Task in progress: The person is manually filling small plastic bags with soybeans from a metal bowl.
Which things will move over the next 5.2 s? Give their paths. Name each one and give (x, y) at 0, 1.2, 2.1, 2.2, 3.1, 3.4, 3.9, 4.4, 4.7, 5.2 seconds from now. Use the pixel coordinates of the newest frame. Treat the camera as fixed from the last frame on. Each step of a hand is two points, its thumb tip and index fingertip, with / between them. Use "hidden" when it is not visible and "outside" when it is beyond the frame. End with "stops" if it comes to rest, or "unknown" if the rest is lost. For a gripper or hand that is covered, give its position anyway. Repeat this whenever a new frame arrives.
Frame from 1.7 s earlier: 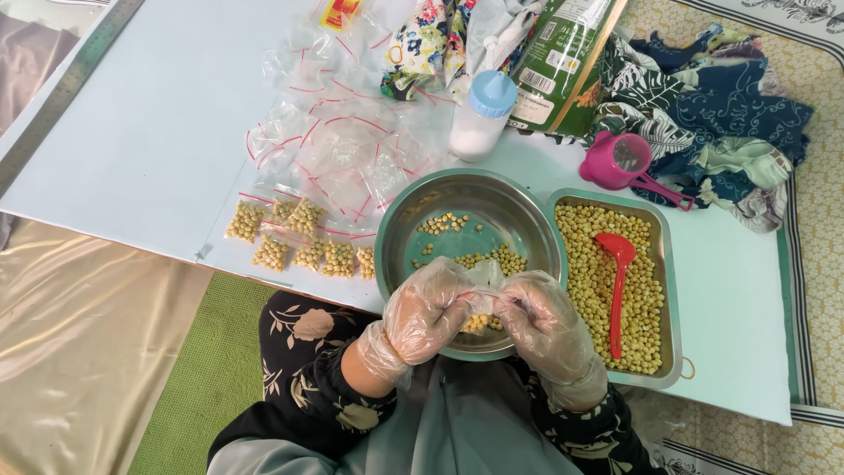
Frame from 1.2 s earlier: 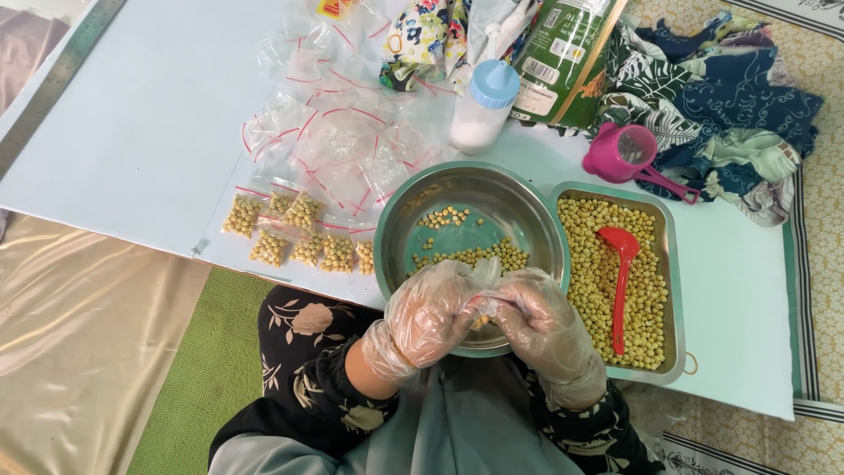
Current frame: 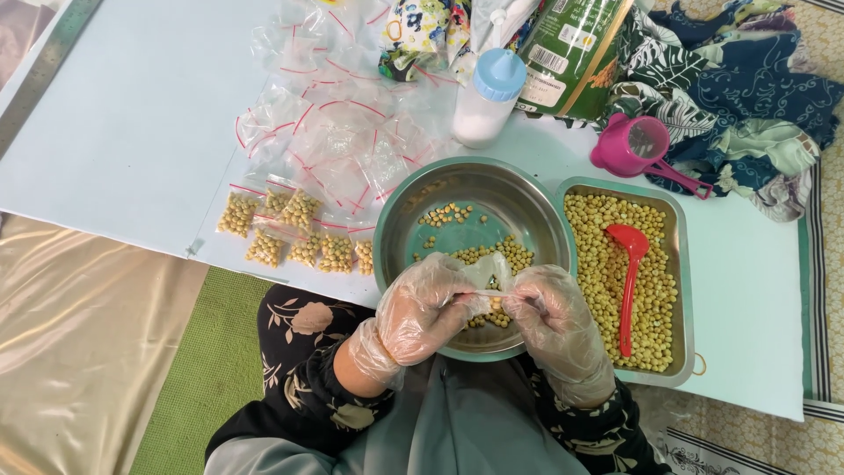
small zip bag of soybeans: (487, 307) (486, 316) (480, 324) (478, 324) (478, 319) (476, 314) (479, 327) (477, 337) (470, 340) (365, 287)
left hand: (464, 297)/(474, 295) (475, 303)/(478, 312) (483, 319)/(474, 315) (481, 316)/(474, 310) (467, 314)/(466, 305) (468, 307)/(469, 292) (468, 322)/(465, 310) (475, 327)/(475, 306) (462, 335)/(472, 300) (381, 292)/(376, 275)
right hand: (505, 301)/(512, 301) (496, 309)/(498, 309) (498, 329)/(498, 307) (498, 326)/(493, 310) (506, 318)/(506, 312) (508, 317)/(513, 311) (508, 325)/(512, 310) (502, 332)/(499, 323) (514, 337)/(508, 319) (410, 287)/(398, 268)

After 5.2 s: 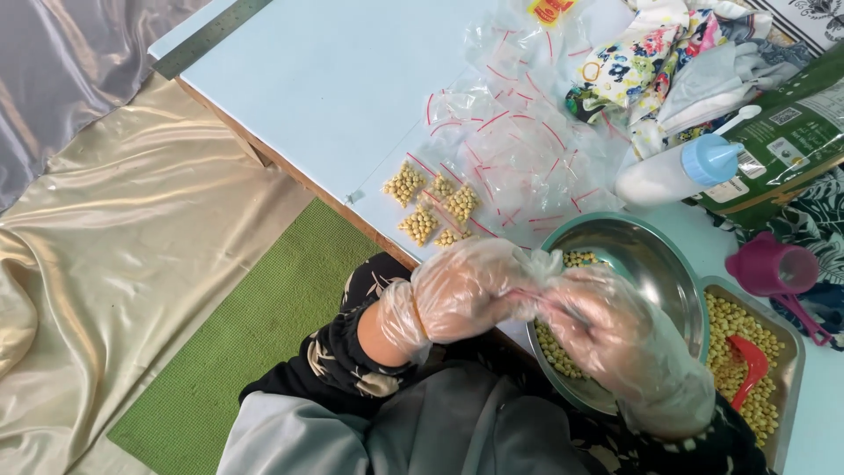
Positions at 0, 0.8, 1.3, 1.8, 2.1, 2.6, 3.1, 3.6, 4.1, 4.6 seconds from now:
small zip bag of soybeans: (533, 301) (524, 247) hidden hidden hidden (520, 242) stops
small clear zip bag with red seal: hidden hidden hidden hidden (553, 168) (632, 214) (650, 388) (629, 387) stops
left hand: (521, 307)/(529, 291) (526, 258)/(515, 232) (554, 304)/(577, 250) (531, 277)/(552, 230) (533, 273)/(556, 219) (591, 303)/(623, 281) (634, 404)/(672, 393) (625, 399)/(629, 391) (640, 407)/(662, 412) (631, 398)/(653, 403)
right hand: (547, 314)/(547, 293) (539, 251)/(548, 248) (603, 259)/(598, 233) (542, 187)/(552, 158) (551, 170)/(556, 166) (677, 238)/(675, 231) (651, 415)/(668, 422) (638, 409)/(676, 381) (596, 415)/(657, 365) (597, 405)/(650, 362)

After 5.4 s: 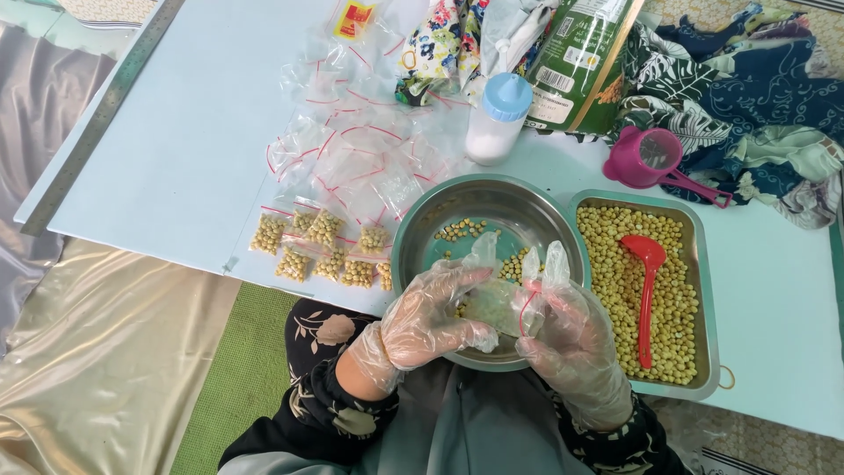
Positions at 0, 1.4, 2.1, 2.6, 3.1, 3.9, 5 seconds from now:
small clear zip bag with red seal: (501, 306) (501, 318) (498, 316) (500, 313) (486, 310) (449, 285) (502, 301)
left hand: (483, 340)/(487, 274) (497, 335)/(502, 288) (493, 333)/(501, 291) (502, 328)/(505, 284) (496, 311)/(491, 275) (468, 300)/(440, 255) (505, 319)/(500, 270)
right hand: (524, 351)/(546, 295) (502, 338)/(520, 302) (504, 341)/(519, 301) (503, 307)/(516, 278) (518, 302)/(522, 273) (441, 333)/(432, 285) (534, 313)/(539, 304)

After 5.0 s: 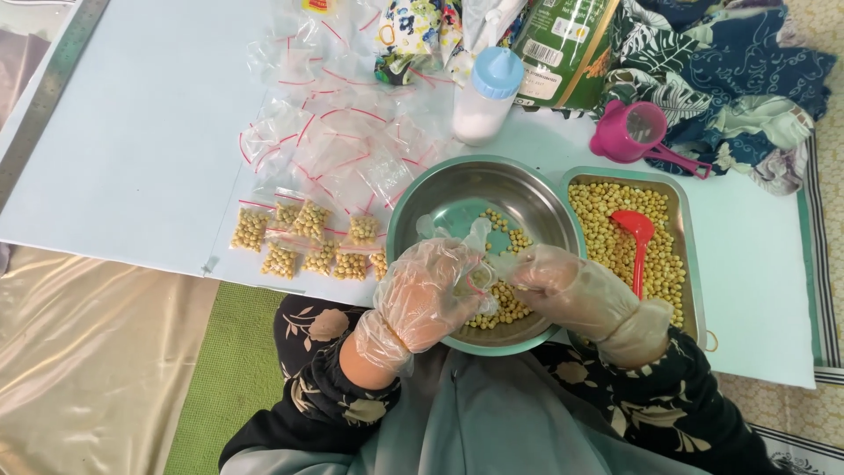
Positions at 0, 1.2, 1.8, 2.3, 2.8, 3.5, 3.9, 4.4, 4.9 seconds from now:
right hand: (511, 290)/(514, 281) (497, 306)/(493, 284) (494, 298)/(478, 284) (495, 283)/(492, 291) (504, 310)/(504, 289) (482, 316)/(476, 298) (526, 296)/(524, 281) (495, 288)/(489, 273) (503, 283)/(502, 272)

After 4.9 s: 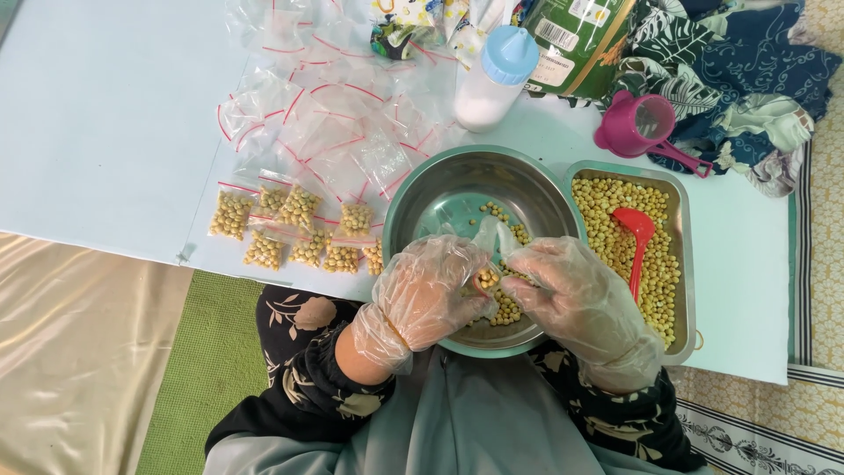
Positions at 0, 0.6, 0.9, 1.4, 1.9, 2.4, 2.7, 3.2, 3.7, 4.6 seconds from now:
small clear zip bag with red seal: (487, 280) (495, 283) (506, 280) (495, 284) (490, 285) (494, 280) (484, 278) stops
left hand: (488, 295)/(484, 251) (468, 279)/(481, 263) (476, 279)/(479, 258) (509, 309)/(498, 247) (508, 304)/(499, 245) (492, 286)/(492, 250) (484, 282)/(487, 247) (482, 288)/(484, 253) (476, 290)/(485, 252) (486, 300)/(487, 250)
right hand: (506, 282)/(505, 269) (518, 283)/(517, 281) (524, 275)/(524, 285) (505, 278)/(510, 278) (500, 270)/(504, 273) (510, 274)/(508, 264) (503, 299)/(512, 272) (467, 296)/(462, 278) (534, 299)/(525, 281) (527, 287)/(514, 265)

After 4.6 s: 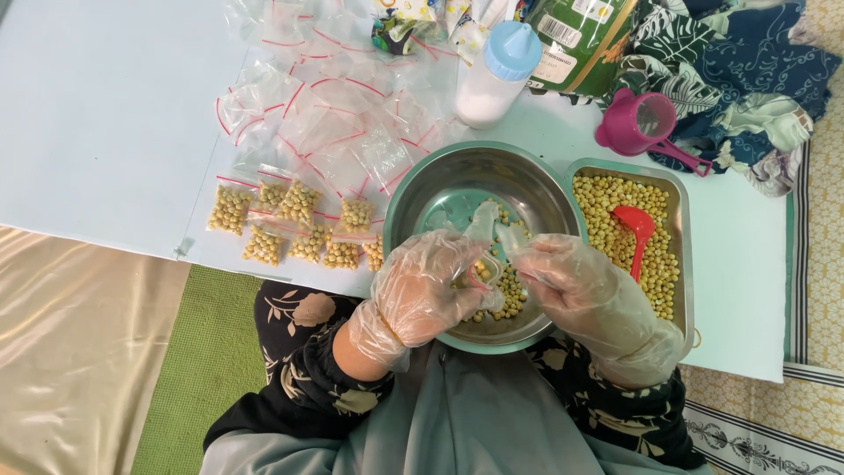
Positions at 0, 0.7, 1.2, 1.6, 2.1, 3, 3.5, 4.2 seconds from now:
left hand: (485, 295)/(487, 246) (482, 301)/(486, 248) (474, 296)/(490, 249) (476, 297)/(486, 258) (477, 297)/(486, 261) (475, 297)/(485, 248) (474, 295)/(487, 253) (478, 306)/(498, 260)
right hand: (526, 282)/(513, 260) (457, 295)/(465, 268) (536, 287)/(526, 286) (509, 286)/(498, 277) (513, 286)/(489, 269) (487, 309)/(473, 282) (507, 286)/(494, 276) (503, 289)/(490, 292)

